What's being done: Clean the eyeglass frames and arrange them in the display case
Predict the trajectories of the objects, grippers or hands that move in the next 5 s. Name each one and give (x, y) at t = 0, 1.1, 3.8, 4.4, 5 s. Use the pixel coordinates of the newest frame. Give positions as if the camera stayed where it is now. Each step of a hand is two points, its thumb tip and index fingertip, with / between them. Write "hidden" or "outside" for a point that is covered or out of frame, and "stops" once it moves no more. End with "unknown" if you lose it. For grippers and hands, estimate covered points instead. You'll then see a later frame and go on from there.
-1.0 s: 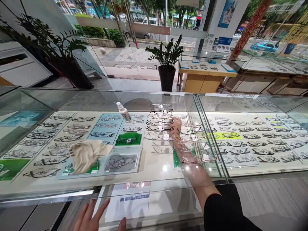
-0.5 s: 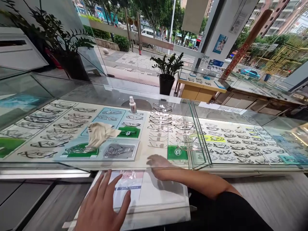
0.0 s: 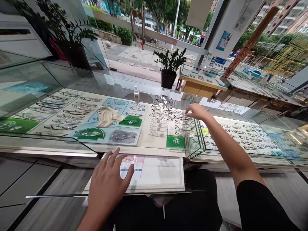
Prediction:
wire eyeglasses with white tag: (183, 115) (181, 134) hidden hidden hidden
right hand: (186, 115)/(186, 115) (190, 135)/(188, 135) (157, 137)/(158, 133) (185, 127)/(187, 126) (187, 123)/(188, 124)

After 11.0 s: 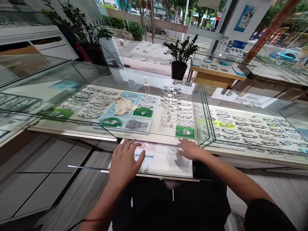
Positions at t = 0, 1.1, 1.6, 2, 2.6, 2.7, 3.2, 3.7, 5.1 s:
thin metal-rimmed eyeglasses: (170, 101) (162, 112) (153, 160) (157, 135) (159, 123) (159, 123) (159, 126) (157, 126) (160, 127)
dark-rimmed eyeglasses: (171, 98) (165, 108) (158, 156) (161, 131) (164, 119) (164, 119) (163, 123) (165, 114) (164, 117)
right hand: (178, 152)/(178, 146) (170, 113)/(169, 113) (168, 156)/(164, 155) (163, 135)/(161, 132) (164, 122)/(163, 121) (164, 123)/(162, 122) (162, 125)/(163, 123) (167, 116)/(166, 113) (162, 128)/(163, 129)

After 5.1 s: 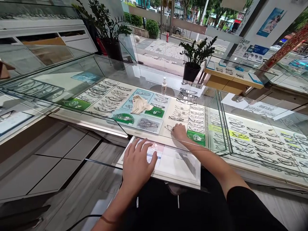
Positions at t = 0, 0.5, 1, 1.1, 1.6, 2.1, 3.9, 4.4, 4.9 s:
black-rimmed eyeglasses: (186, 101) (186, 101) (186, 101) (186, 101) (182, 97) (177, 112) hidden (177, 111) (177, 113)
slim dark-framed eyeglasses: (188, 97) (188, 97) (188, 97) (188, 97) (184, 94) (178, 108) hidden (179, 108) (178, 106)
right hand: (173, 130)/(173, 131) (173, 130)/(173, 130) (184, 114)/(186, 118) (187, 102)/(188, 103) (186, 101)/(186, 100) (184, 115)/(183, 114) unknown

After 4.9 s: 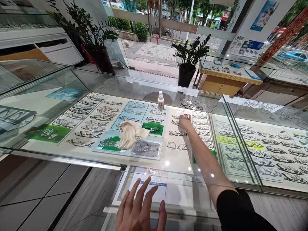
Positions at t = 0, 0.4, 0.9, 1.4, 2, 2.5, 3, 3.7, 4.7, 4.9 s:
thin metal-rimmed eyeglasses: (177, 146) (177, 146) (177, 146) (177, 146) (177, 146) (177, 146) (175, 153) (177, 162) stops
dark-rimmed eyeglasses: (178, 133) (178, 133) (178, 133) (177, 132) (177, 133) (178, 135) (179, 134) (179, 136) (177, 149) (177, 149)
right hand: (178, 123)/(179, 119) (174, 125)/(171, 121) (167, 146)/(167, 145) (178, 130)/(179, 127) (181, 132)/(179, 130) (178, 138)/(178, 137) (178, 152)/(178, 154) (180, 140)/(179, 139) (179, 139)/(179, 137) (180, 133)/(179, 133)

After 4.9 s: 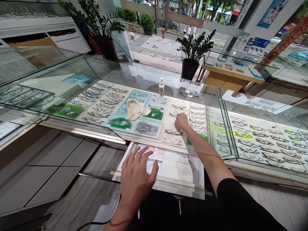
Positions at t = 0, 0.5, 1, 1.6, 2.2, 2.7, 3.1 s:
black-rimmed eyeglasses: (176, 116) (175, 122) stops
slim dark-framed eyeglasses: (179, 107) (179, 107) (179, 107) (178, 107) (177, 111) (176, 115) (176, 115)
right hand: (177, 120)/(176, 121) (176, 125)/(176, 128) (177, 116)/(177, 115) (178, 113)/(177, 108) (178, 117)/(177, 113) (176, 121)/(174, 120) (172, 177)/(176, 179)

